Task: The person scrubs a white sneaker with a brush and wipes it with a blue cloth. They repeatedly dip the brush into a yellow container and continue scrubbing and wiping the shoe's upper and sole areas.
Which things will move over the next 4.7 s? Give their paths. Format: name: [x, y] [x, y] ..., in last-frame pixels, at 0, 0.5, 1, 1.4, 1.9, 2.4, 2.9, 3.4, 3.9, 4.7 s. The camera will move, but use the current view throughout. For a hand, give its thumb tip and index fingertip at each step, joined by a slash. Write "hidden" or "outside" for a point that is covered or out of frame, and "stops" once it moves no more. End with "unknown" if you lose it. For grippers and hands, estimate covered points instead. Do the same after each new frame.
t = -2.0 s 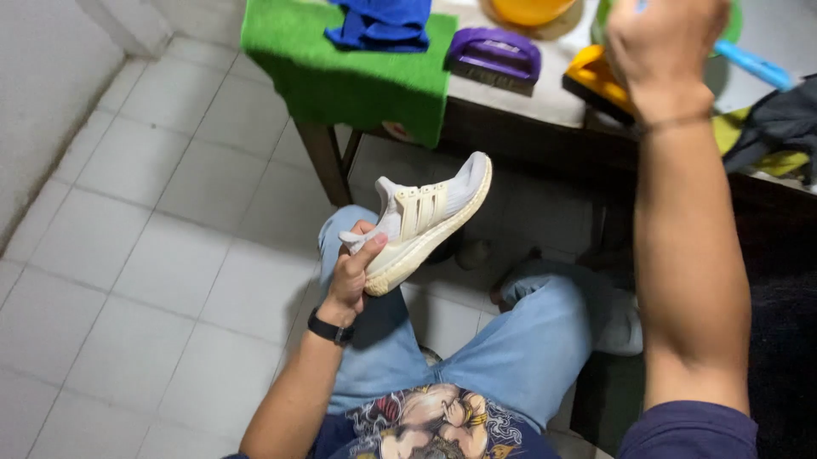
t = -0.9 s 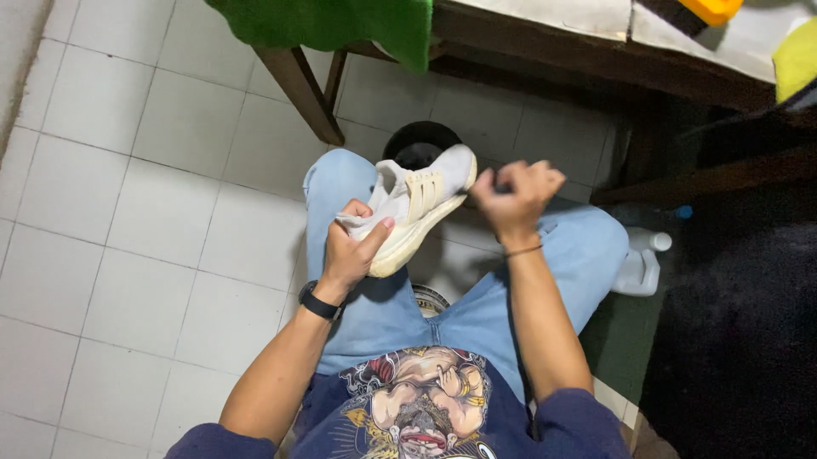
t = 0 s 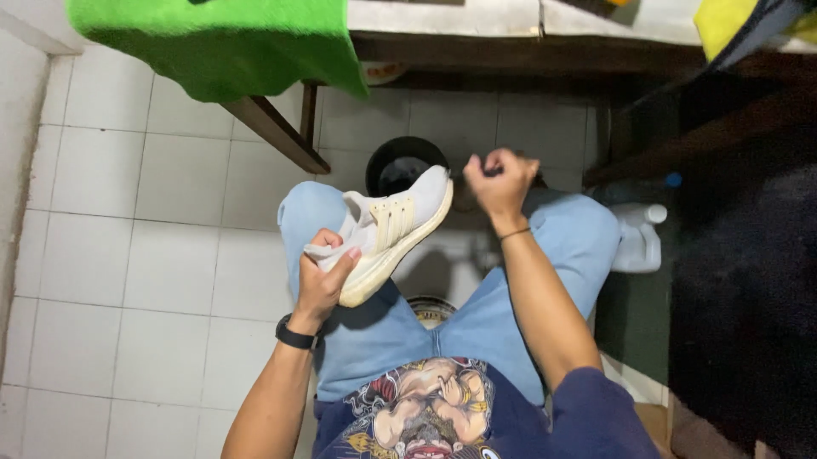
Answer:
white sneaker: [386, 229] [386, 238] [384, 237] [387, 232] [393, 221] [395, 214] [389, 215] [390, 219] [401, 223] [399, 216]
small black brush: [489, 172] [487, 178] [477, 192] [468, 200] [457, 214] [439, 235] [441, 234] [445, 234] [461, 221] [461, 221]
left hand: [356, 251]/[341, 256] [352, 254]/[337, 258] [352, 254]/[339, 260] [360, 247]/[350, 260] [370, 243]/[363, 260] [373, 238]/[374, 257] [343, 265]/[376, 264] [368, 283]/[380, 264] [378, 241]/[378, 263] [368, 243]/[372, 263]
right hand: [467, 169]/[482, 182] [467, 167]/[486, 178] [459, 178]/[480, 189] [445, 193]/[462, 203] [429, 213]/[445, 222] [413, 233]/[432, 242] [420, 231]/[433, 242] [426, 228]/[440, 239] [440, 215]/[455, 228] [441, 212]/[451, 229]

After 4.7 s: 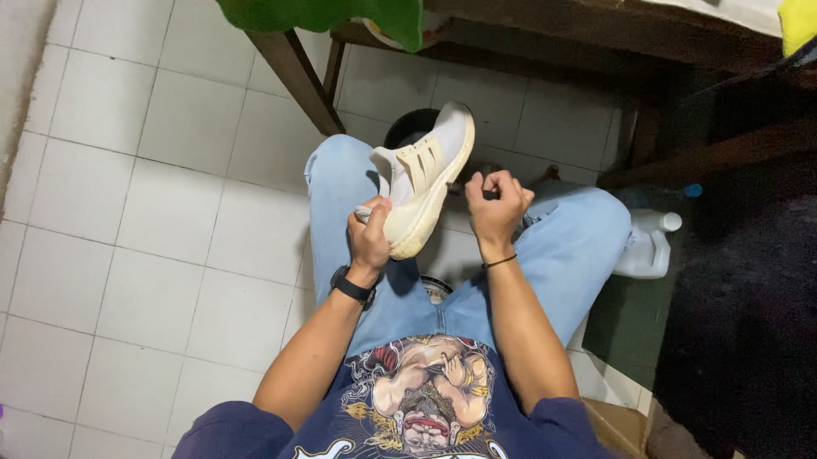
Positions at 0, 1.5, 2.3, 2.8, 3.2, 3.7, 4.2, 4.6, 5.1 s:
white sneaker: [424, 179] [423, 188] [412, 202] [409, 209] [410, 214] [406, 198] [405, 167] [401, 164] [418, 166]
small black brush: [488, 193] [520, 156] [496, 172] [499, 165] [511, 156] [481, 180] [547, 104] outside outside
left hand: [388, 202]/[389, 224] [385, 211]/[381, 237] [372, 218]/[365, 243] [367, 222]/[359, 247] [368, 225]/[359, 248] [372, 217]/[366, 240] [366, 187]/[361, 167] [364, 189]/[400, 159] [381, 196]/[399, 161]
right hand: [467, 180]/[476, 199] [502, 145]/[514, 163] [487, 150]/[503, 166] [489, 140]/[505, 157] [493, 143]/[509, 157] [464, 171]/[482, 186] [557, 102]/[566, 102] outside outside

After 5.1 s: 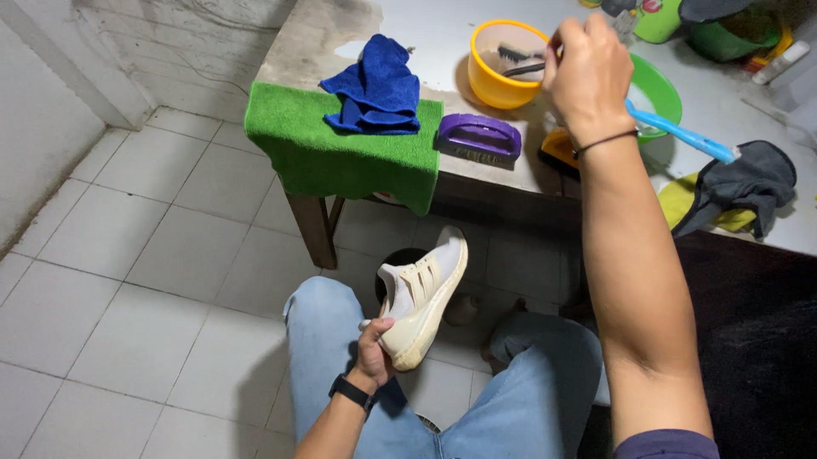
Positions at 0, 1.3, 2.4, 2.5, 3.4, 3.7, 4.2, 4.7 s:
small black brush: [534, 56] [452, 337] [465, 309] [461, 318] [452, 332] [459, 330] [472, 311] [475, 312]
left hand: [390, 322]/[403, 292] [429, 307]/[412, 280] [425, 304]/[397, 281] [426, 304]/[397, 279] [415, 310]/[398, 277] [407, 307]/[388, 285] [395, 302]/[392, 289] [396, 303]/[405, 306]
right hand: [550, 46]/[563, 43] [447, 318]/[460, 330] [451, 304]/[462, 319] [453, 300]/[464, 315] [451, 312]/[461, 324] [449, 317]/[461, 330] [456, 303]/[466, 321] [458, 299]/[468, 314]

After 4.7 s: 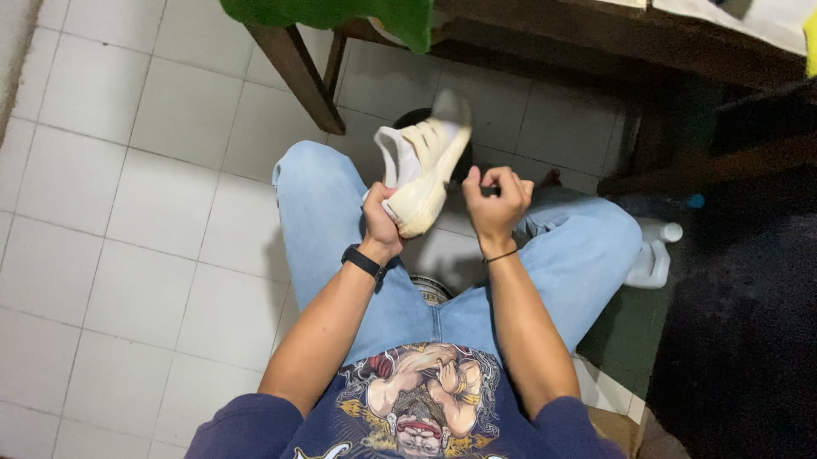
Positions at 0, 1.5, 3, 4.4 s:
white sneaker: [423, 163] [422, 188] [433, 207] [422, 194]
small black brush: [486, 190] [502, 182] [530, 153] [489, 179]
left hand: [393, 176]/[405, 180] [383, 204]/[393, 210] [397, 216]/[412, 216] [390, 215]/[405, 185]
right hand: [467, 173]/[477, 192] [488, 164]/[499, 183] [514, 135]/[529, 151] [489, 153]/[499, 170]

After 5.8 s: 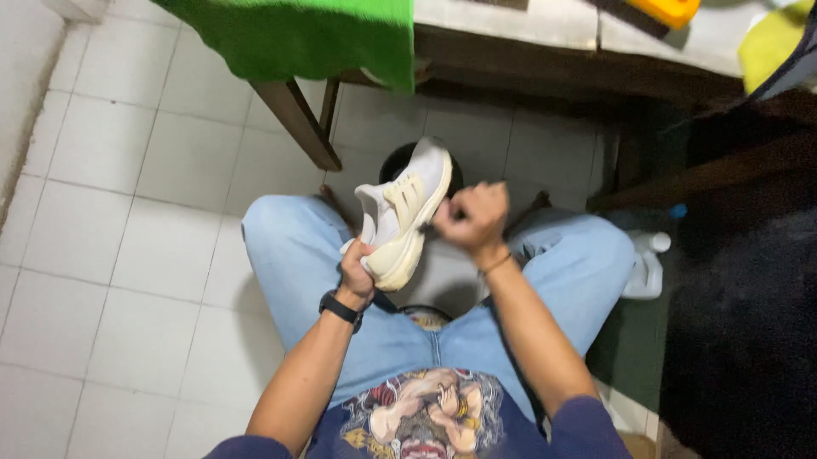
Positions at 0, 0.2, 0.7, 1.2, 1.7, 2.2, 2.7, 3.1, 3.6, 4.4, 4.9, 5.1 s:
white sneaker: [405, 214] [400, 213] [379, 193] [360, 185] [360, 191] [393, 175] [400, 186] [413, 196] [415, 201] [424, 214] [442, 235] [428, 239]
small black brush: [456, 215] [453, 210] [520, 67] outside stops
blue cloth: hidden hidden outside outside outside [373, 238] [396, 240] [446, 220] [430, 212] [457, 208] [489, 141] [496, 163]
left hand: [374, 243]/[388, 227] [370, 242]/[383, 233] [348, 239]/[352, 246] [344, 232]/[354, 229] [342, 239]/[344, 248] [365, 240]/[377, 229] [388, 233]/[382, 232] [385, 229]/[391, 226] [393, 241]/[399, 206] [398, 252]/[399, 249] [397, 280]/[423, 220] [393, 281]/[409, 212]
right hand: [456, 191]/[463, 209] [448, 197]/[459, 213] [529, 72]/[527, 62] outside outside [365, 272]/[361, 252] [374, 286]/[401, 274] [447, 213]/[442, 213] [431, 211]/[437, 211] [455, 215]/[457, 225] [486, 134]/[498, 139] [500, 163]/[499, 173]

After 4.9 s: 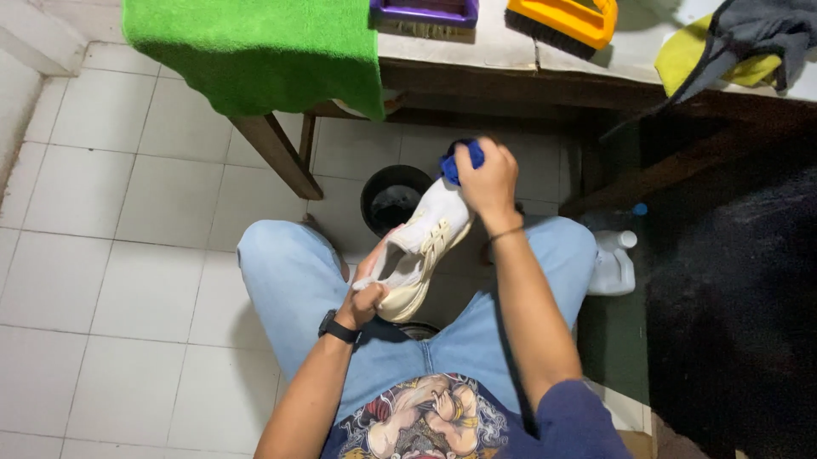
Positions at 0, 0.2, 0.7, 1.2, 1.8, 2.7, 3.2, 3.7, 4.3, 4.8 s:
white sneaker: [424, 246] [411, 250] [323, 221] [295, 211] [423, 220] [390, 214] [379, 215] [379, 230] [387, 249] [389, 248]
small black brush: outside outside outside outside outside outside outside [458, 69] [435, 234] [446, 219]
blue cloth: [461, 159] [469, 179] [365, 244] [328, 3] [308, 13] stops
left hand: [385, 292]/[406, 234] [381, 293]/[392, 227] [319, 284]/[327, 296] [309, 287]/[308, 248] [372, 245]/[324, 187] [373, 218]/[403, 203] [366, 218]/[402, 204] [368, 230]/[387, 207] [394, 241]/[400, 234] [400, 241]/[398, 235]
right hand: [456, 152]/[468, 156] [471, 177]/[471, 186] [364, 261]/[368, 265] outside [478, 219]/[471, 180] outside outside unknown

